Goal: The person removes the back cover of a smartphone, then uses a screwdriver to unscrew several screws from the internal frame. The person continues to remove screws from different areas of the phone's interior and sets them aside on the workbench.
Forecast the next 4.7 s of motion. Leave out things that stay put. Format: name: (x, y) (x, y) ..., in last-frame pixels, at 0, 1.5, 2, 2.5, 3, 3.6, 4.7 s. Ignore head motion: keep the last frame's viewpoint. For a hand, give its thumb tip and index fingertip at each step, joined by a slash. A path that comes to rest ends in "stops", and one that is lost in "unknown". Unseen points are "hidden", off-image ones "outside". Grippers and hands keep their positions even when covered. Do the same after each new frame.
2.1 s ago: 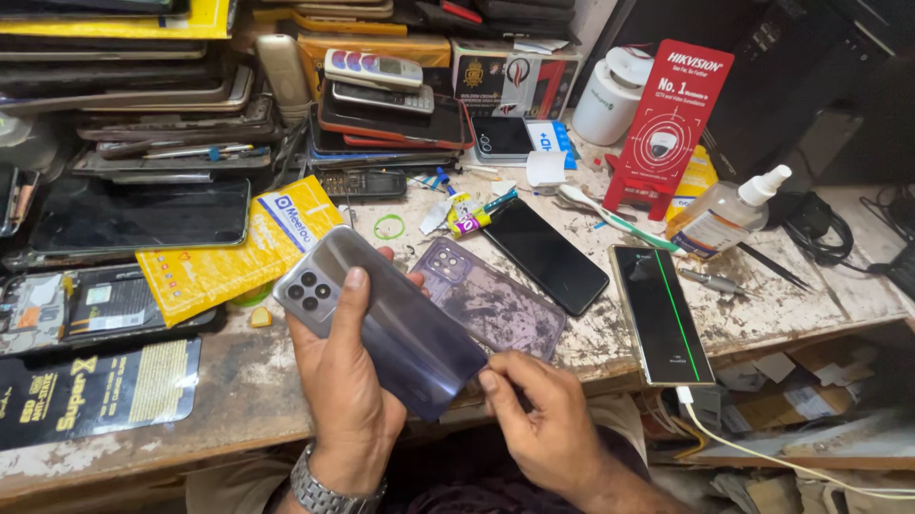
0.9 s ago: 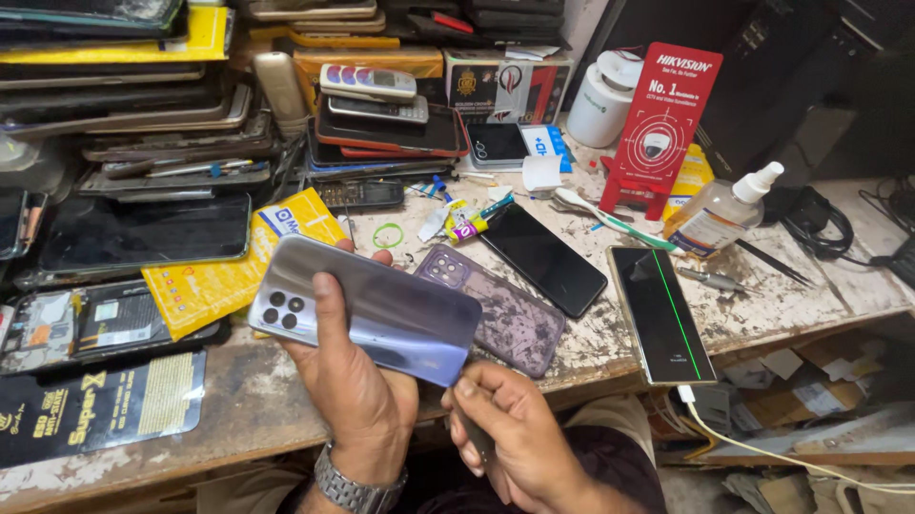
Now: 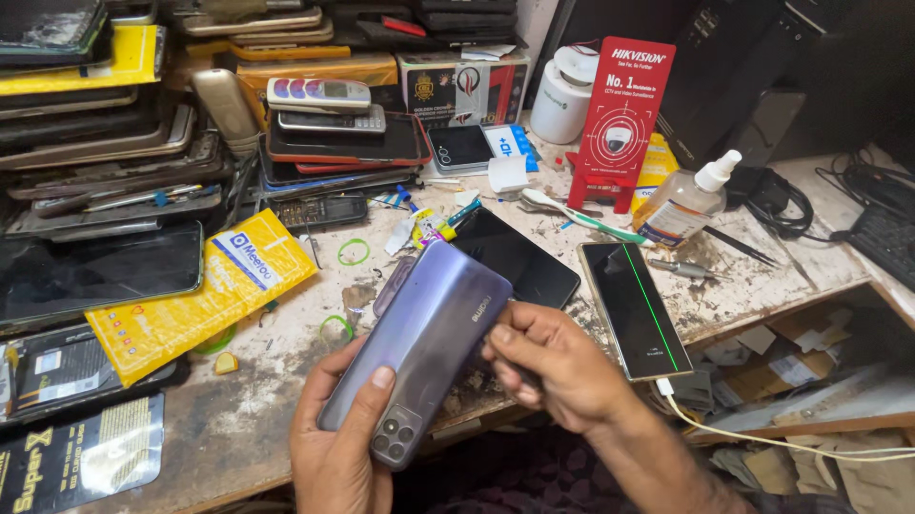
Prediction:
smartphone: (417, 353) (225, 343) (248, 337) (298, 331) (298, 354) (296, 385) (298, 349)
purple phone back cover: (420, 350) (221, 339) (242, 333) (289, 324) (291, 359) (292, 390) (357, 404)
flat metal pry tool: hidden (334, 277) (233, 239) stops
left hand: (383, 372)/(368, 340) (196, 388)/(176, 364) (225, 373)/(200, 346) (288, 391)/(251, 316) (277, 389)/(274, 345) (82, 429)/(253, 290) (151, 402)/(349, 301)
right hand: (494, 332)/(491, 353) (362, 316)/(361, 310) (419, 281)/(433, 221) (401, 323)/(406, 259) (388, 339)/(392, 286) (354, 391)/(359, 371) (347, 407)/(339, 382)

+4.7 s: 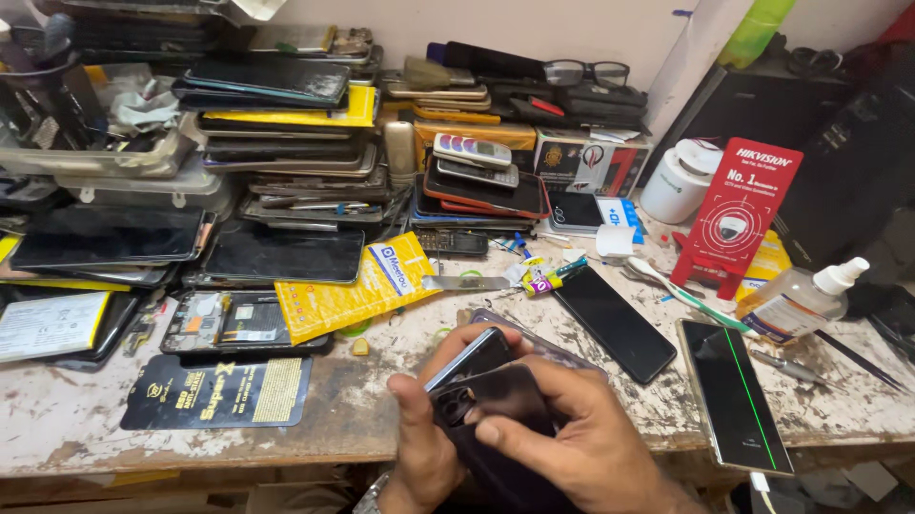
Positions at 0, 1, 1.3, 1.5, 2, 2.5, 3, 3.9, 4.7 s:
smartphone: (469, 374) (474, 373) (483, 375) (441, 387) (387, 404) (406, 330) (469, 293) (468, 290) (455, 281)
purple phone back cover: (503, 433) (511, 446) (522, 447) (646, 511) (516, 369) (506, 410) (514, 406) stops
translucent purple phone case: (536, 343) (536, 343) (536, 343) (536, 343) (508, 364) (504, 419) (513, 411) stops
left hand: (379, 387)/(502, 343) (376, 392)/(508, 334) (385, 385)/(514, 330) (302, 356)/(450, 300) (217, 400)/(372, 322) (243, 297)/(411, 245) (369, 199)/(493, 209) (394, 233)/(485, 228) (375, 220)/(468, 220)
right hand: (489, 433)/(483, 410) (494, 443)/(487, 430) (525, 475)/(515, 459) (572, 461)/(576, 440) (491, 405)/(515, 344) (479, 441)/(495, 352) (512, 320)/(498, 312) (527, 339)/(517, 325) (524, 329)/(528, 337)

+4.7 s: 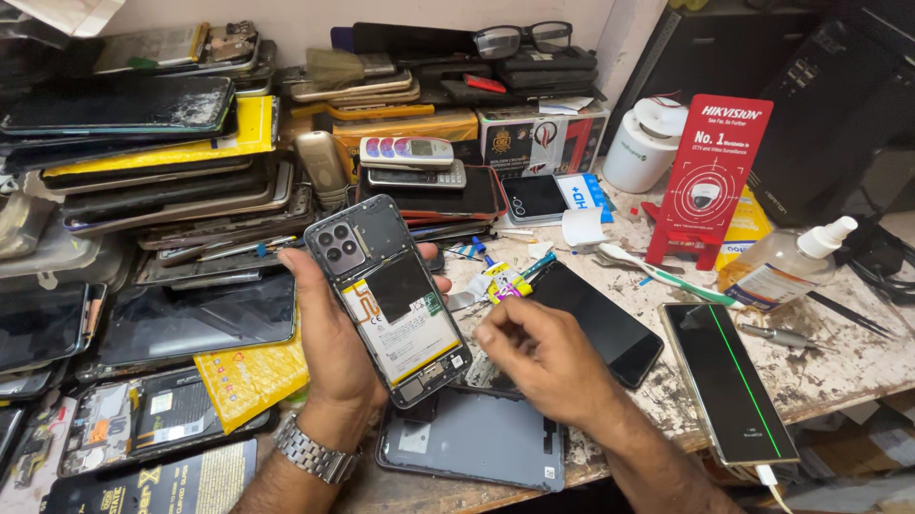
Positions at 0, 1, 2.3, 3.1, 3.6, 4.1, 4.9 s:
smartphone: (389, 301) (373, 288) (393, 297) (380, 285) (395, 283) (416, 277) (248, 255)
left hand: (279, 253)/(395, 229) (251, 254)/(381, 220) (298, 247)/(395, 226) (270, 232)/(395, 212) (316, 224)/(423, 218) (381, 224)/(435, 224) (132, 253)/(244, 194)
right hand: (477, 335)/(485, 339) (485, 324)/(473, 310) (462, 381)/(464, 360) (571, 272)/(549, 276) (581, 261)/(553, 265) (576, 249)/(552, 255) (718, 248)/(716, 234)

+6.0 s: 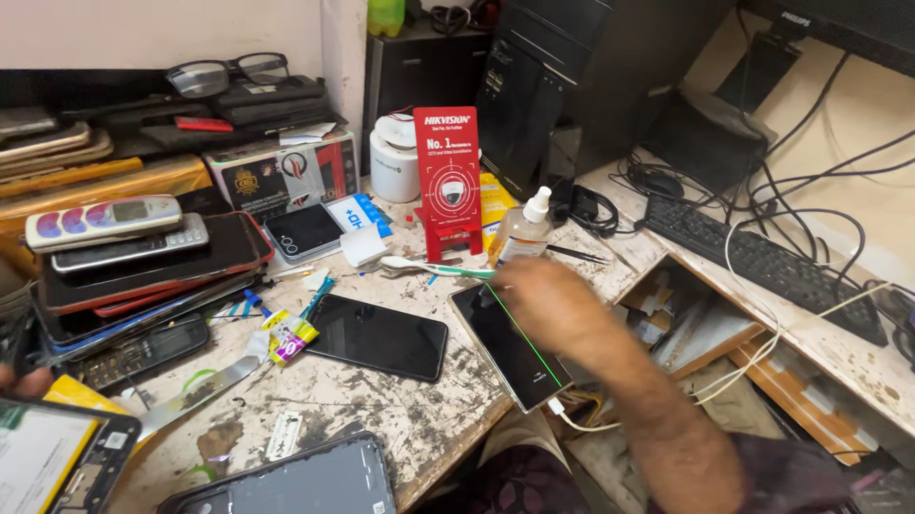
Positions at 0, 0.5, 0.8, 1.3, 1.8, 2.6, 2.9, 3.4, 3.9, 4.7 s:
smartphone: (50, 457) (161, 451) (258, 454) outside (155, 513) outside outside outside outside (140, 471)
small silver screwdriver: hidden (555, 285) (450, 397) (397, 446) (349, 468) (358, 457) (350, 465) (350, 464) (340, 473) (334, 454)
left hand: outside/(8, 342) outside/(147, 328) (153, 363)/(287, 339) outside/(88, 399) outside/(131, 413) outside/(30, 444) outside/(26, 446) outside/(25, 444) outside/(61, 426) outside/(158, 380)
right hand: (508, 297)/(494, 281) (549, 297)/(543, 266) (445, 423)/(451, 375) (397, 476)/(402, 436) (349, 496)/(349, 462) (361, 473)/(363, 445) (353, 488)/(358, 457) (345, 491)/(352, 454) (336, 487)/(322, 454) (338, 475)/(330, 445)

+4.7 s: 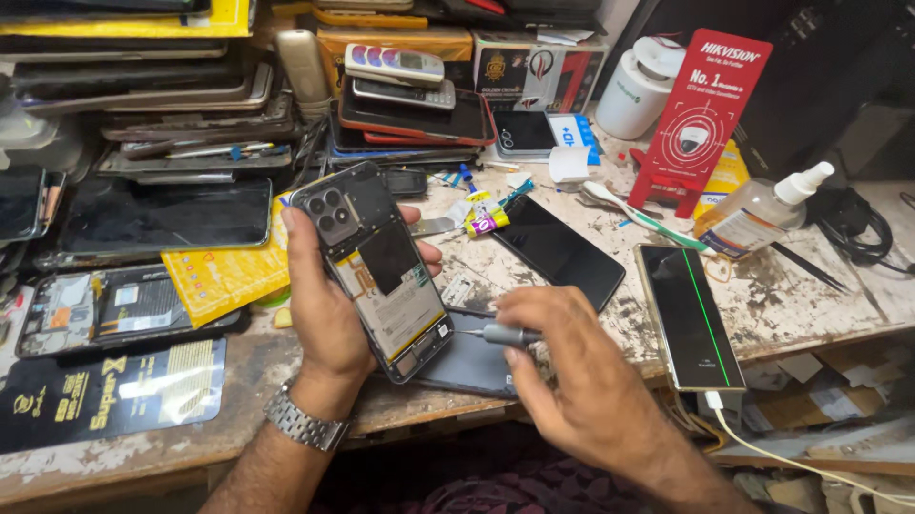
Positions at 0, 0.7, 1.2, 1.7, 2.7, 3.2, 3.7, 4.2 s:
smartphone: (372, 271) (376, 276) (367, 283) (369, 283) (370, 279) (389, 294) (352, 276) (361, 272)
left hand: (280, 216)/(401, 211) (288, 213)/(405, 213) (272, 223)/(387, 213) (273, 225)/(385, 210) (276, 220)/(392, 214) (281, 243)/(388, 209) (264, 277)/(381, 216) (280, 276)/(388, 215)
right hand: (511, 349)/(518, 320) (514, 360)/(508, 337) (511, 371)/(509, 348) (499, 366)/(499, 330) (498, 357)/(506, 328) (520, 356)/(537, 340) (505, 350)/(513, 323) (493, 353)/(501, 333)

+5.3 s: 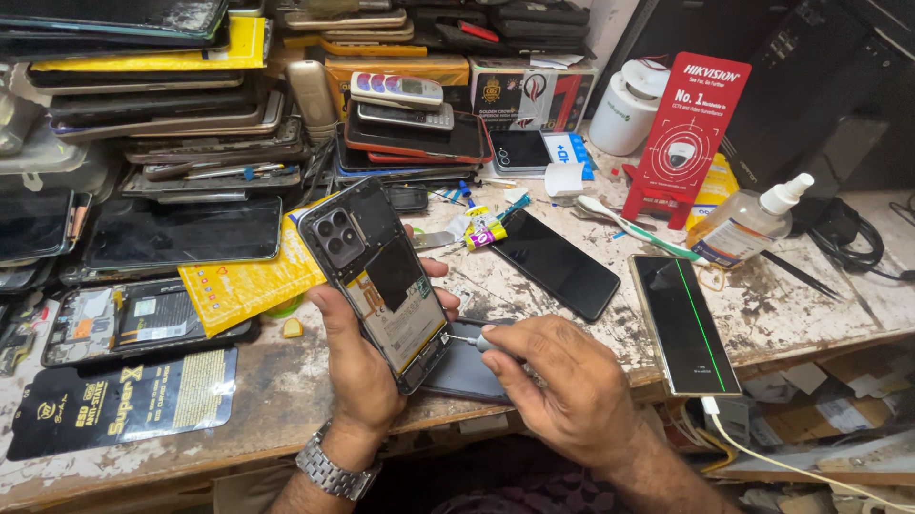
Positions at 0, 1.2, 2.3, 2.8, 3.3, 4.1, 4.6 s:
smartphone: (376, 286) (390, 280) (396, 279) (383, 282) stops
small silver screwdriver: (490, 343) (505, 335) (507, 335) (513, 340) (518, 336) (515, 340) (511, 341)
left hand: (308, 292)/(406, 237) (326, 277)/(418, 230) (337, 269)/(425, 236) (321, 271)/(411, 235) stops
right hand: (488, 360)/(495, 332) (510, 351)/(509, 322) (512, 351)/(511, 333) (518, 357)/(519, 337) (520, 354)/(524, 335) (519, 355)/(521, 337) (514, 358)/(517, 340)

